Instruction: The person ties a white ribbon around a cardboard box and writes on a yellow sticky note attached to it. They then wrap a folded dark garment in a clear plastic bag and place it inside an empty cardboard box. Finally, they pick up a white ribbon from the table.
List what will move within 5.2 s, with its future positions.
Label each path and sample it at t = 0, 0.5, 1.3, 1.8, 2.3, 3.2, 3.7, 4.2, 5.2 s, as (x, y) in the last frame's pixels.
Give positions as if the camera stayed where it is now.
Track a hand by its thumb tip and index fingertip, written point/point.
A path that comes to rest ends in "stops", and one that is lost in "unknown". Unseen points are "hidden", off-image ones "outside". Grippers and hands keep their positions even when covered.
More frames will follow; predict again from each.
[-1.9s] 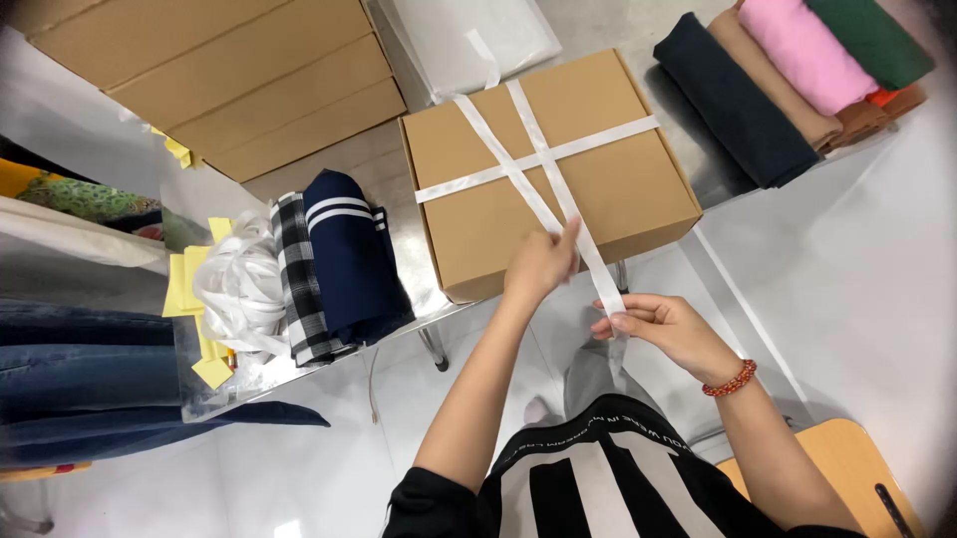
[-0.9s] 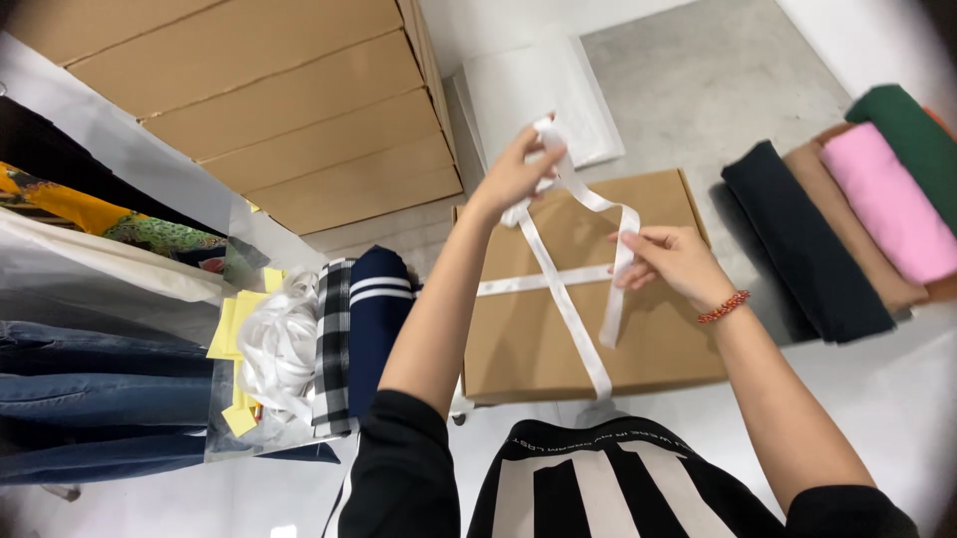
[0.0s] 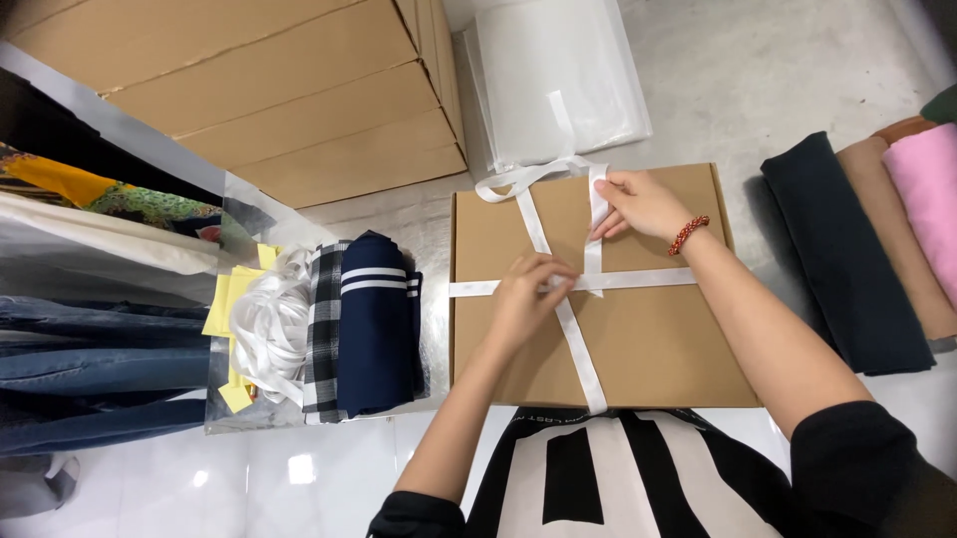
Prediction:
white ribbon: (571, 272) (575, 269) (561, 315) (569, 331) (563, 347) (565, 322) (583, 312) (585, 324) (577, 316)
left hand: (570, 286)/(575, 278) (603, 307)/(601, 301) (572, 417)/(579, 404) (595, 450)/(587, 438) (614, 520)/(630, 511) (567, 407)/(563, 368) (576, 399)/(574, 362) (582, 402)/(576, 364) (571, 387)/(559, 359)
right hand: (594, 183)/(588, 195) (593, 217)/(588, 219) (610, 441)/(603, 440) outside (659, 442)/(649, 455) (615, 415)/(604, 415) (633, 439)/(620, 437) (603, 493)/(592, 484) (616, 415)/(600, 401)

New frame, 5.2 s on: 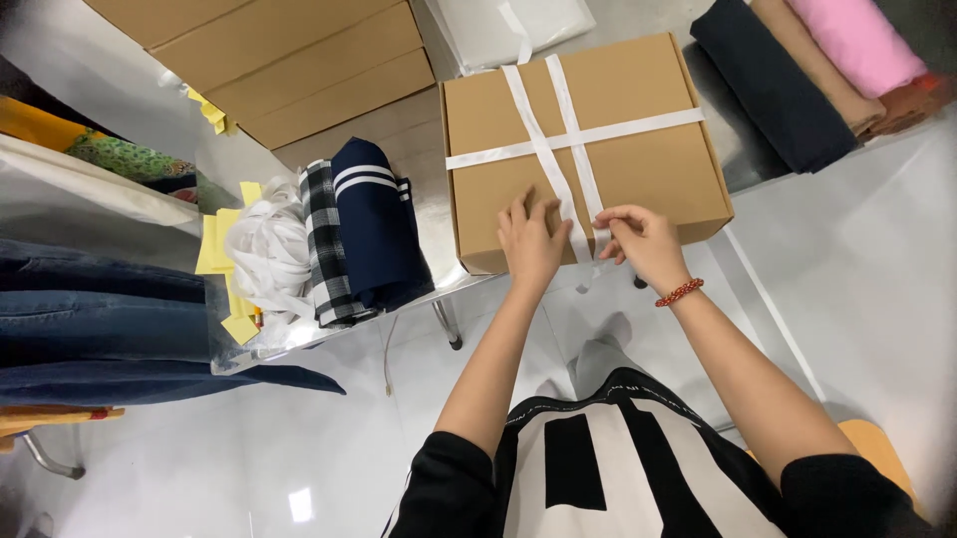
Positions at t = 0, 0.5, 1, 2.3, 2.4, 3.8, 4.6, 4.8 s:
white ribbon: (565, 149) (560, 148) (554, 154) (557, 155) (562, 155) (570, 140) (564, 121) (560, 111)
left hand: (570, 226)/(554, 205) (570, 206)/(559, 207) (553, 211)/(543, 202) (559, 231)/(552, 208) (560, 238)/(552, 209) (549, 125)/(533, 100) (548, 54)/(550, 65) outside
right hand: (614, 224)/(599, 218) (578, 195)/(566, 193) (592, 284)/(592, 308) (604, 257)/(591, 233) (592, 225)/(585, 193) (564, 136)/(549, 140) outside (539, 44)/(550, 66)

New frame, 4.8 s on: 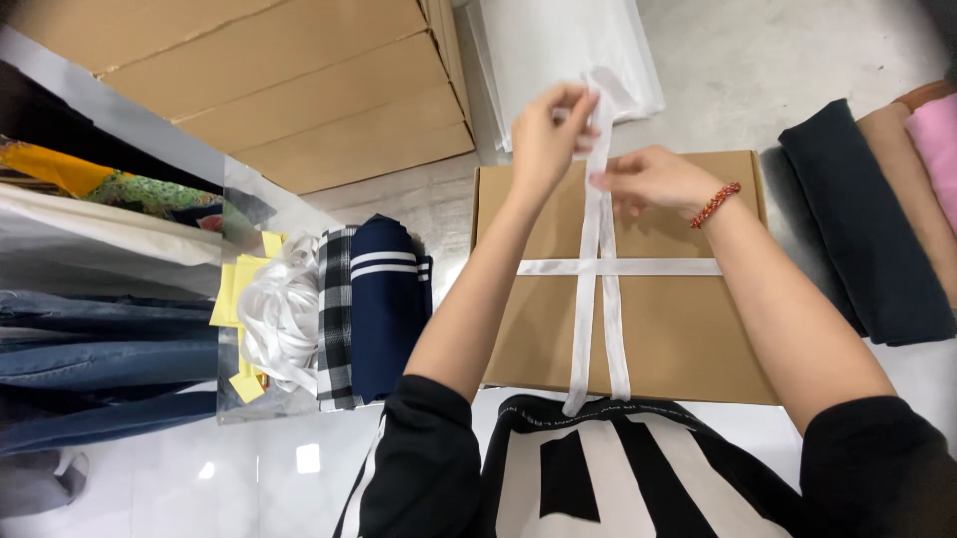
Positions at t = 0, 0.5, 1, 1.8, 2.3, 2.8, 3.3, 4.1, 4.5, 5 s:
white ribbon: (598, 259) (600, 260) (598, 264) (604, 258) (602, 257) (608, 256) (598, 272) stops
left hand: (595, 93)/(596, 107) (606, 158)/(601, 176) (602, 153)/(581, 127) (616, 290)/(604, 291) (614, 284)/(606, 278) (613, 283)/(608, 280) (558, 286)/(590, 268) (565, 288)/(593, 276) (565, 293)/(596, 278) (569, 297)/(592, 282)
right hand: (587, 177)/(596, 197) (626, 43)/(610, 37) (595, 179)/(585, 172) (582, 162)/(580, 157) (583, 150)/(579, 151) (610, 145)/(602, 152) (766, 226)/(755, 250) (728, 334)/(740, 322) (679, 314)/(693, 312) (687, 306)/(688, 295)

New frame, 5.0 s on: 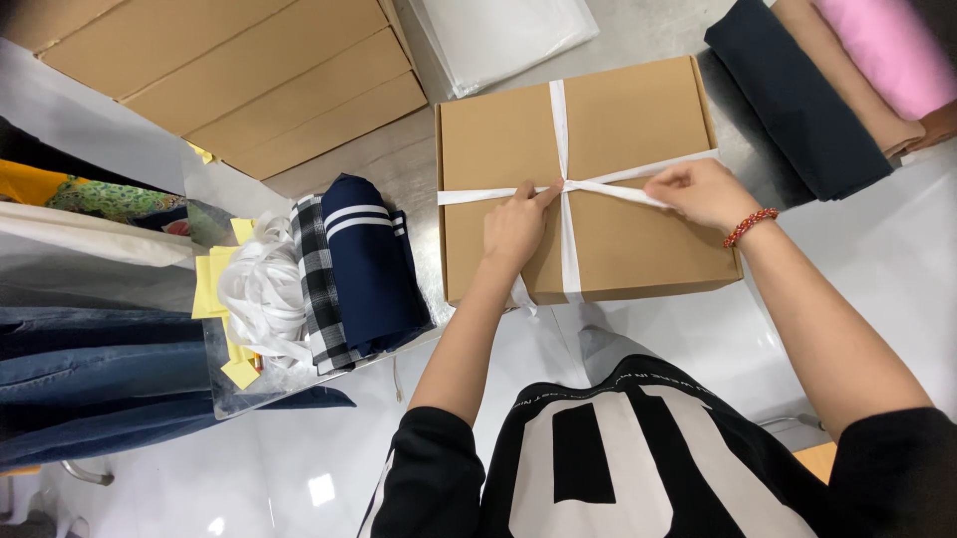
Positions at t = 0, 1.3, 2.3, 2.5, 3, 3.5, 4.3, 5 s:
white ribbon: (570, 185) (568, 183) (574, 177) (575, 178) (579, 173) (594, 162) (591, 166) (578, 167)
left hand: (541, 209)/(560, 193) (562, 102)/(572, 101) (586, 112)/(601, 101) (589, 119)/(604, 115) (581, 124)/(599, 127) (592, 157)/(600, 133) (594, 146)/(590, 149) (553, 142)/(560, 133)
right hand: (651, 195)/(651, 188) (609, 114)/(608, 143) (583, 129)/(565, 127) (586, 140)/(572, 126) (614, 132)/(614, 113) (613, 112)/(610, 106) (609, 130)/(601, 127) (648, 119)/(642, 116)

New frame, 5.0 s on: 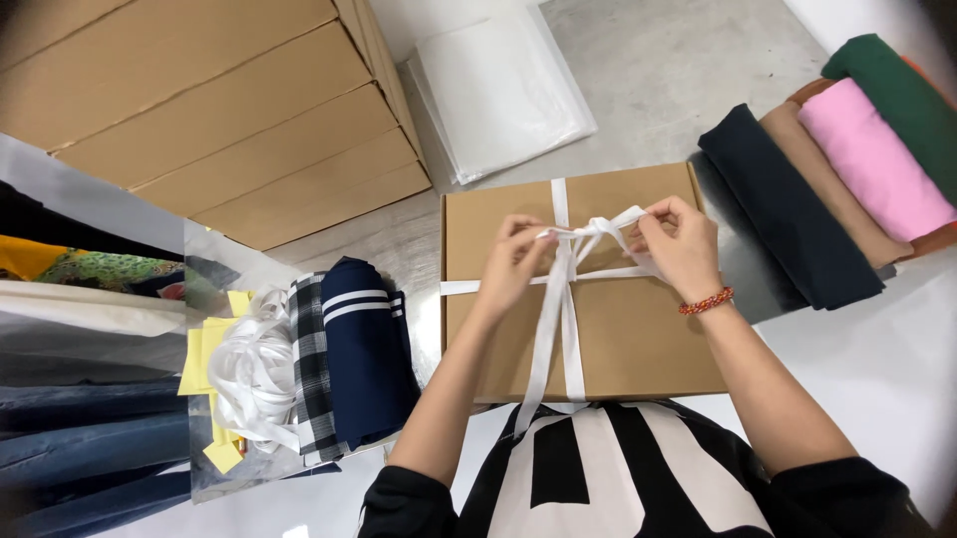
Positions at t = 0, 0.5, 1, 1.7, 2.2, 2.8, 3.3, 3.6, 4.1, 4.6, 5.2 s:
cardboard box: (583, 282) (583, 282) (583, 282) (585, 269) (595, 263) (574, 268) stops
yellow pencil: hidden hidden hidden hidden hidden hidden (232, 445) (241, 429) (213, 419) (163, 404) (200, 376)
left hand: (552, 241)/(560, 232) (488, 255)/(481, 258) (468, 271)/(465, 283) (448, 309)/(438, 294) (467, 359)/(457, 339) (356, 422)/(353, 410) (252, 459)/(247, 454) (256, 435)/(247, 441) (221, 439)/(238, 441) (185, 384)/(188, 383) (201, 362)/(203, 366)
right hand: (644, 223)/(639, 220) (693, 240)/(699, 240) (708, 249)/(717, 253) (727, 289)/(734, 269) (681, 396)/(693, 356) (432, 417)/(418, 414) (305, 417)/(295, 419) (218, 434)/(209, 433) (220, 432)/(199, 418) (173, 428)/(170, 422) (205, 397)/(211, 391)

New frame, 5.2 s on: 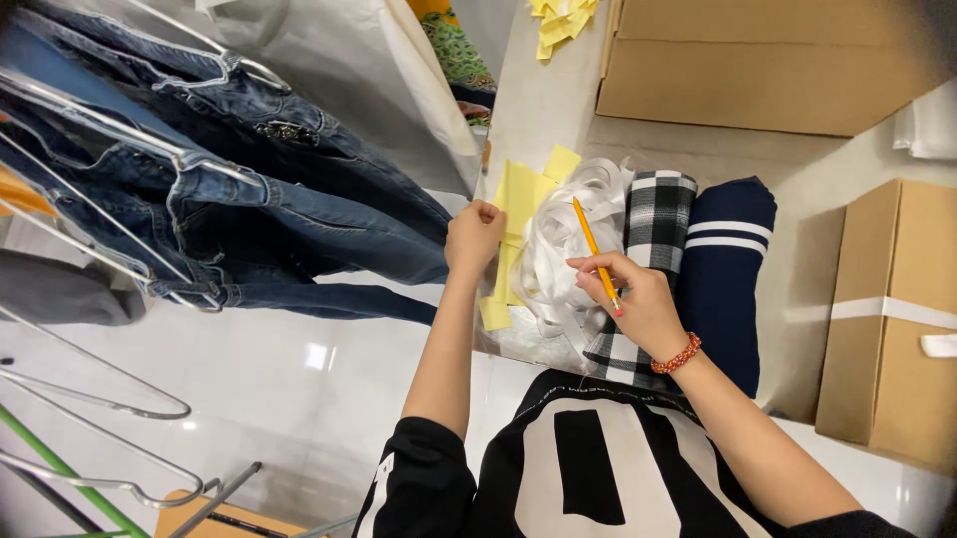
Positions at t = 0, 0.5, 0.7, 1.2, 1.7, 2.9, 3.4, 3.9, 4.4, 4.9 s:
yellow pencil: (597, 256) (750, 220) (892, 228) outside outside outside outside outside outside outside
yellow sticky note: (513, 202) (635, 187) (774, 203) outside outside outside outside stops
left hand: (503, 217)/(498, 221) (617, 200)/(613, 214) (728, 222)/(719, 236) outside outside outside outside outside outside outside
right hand: (578, 277)/(582, 272) (657, 255)/(677, 218) (764, 256)/(793, 221) outside outside outside outside outside outside outside

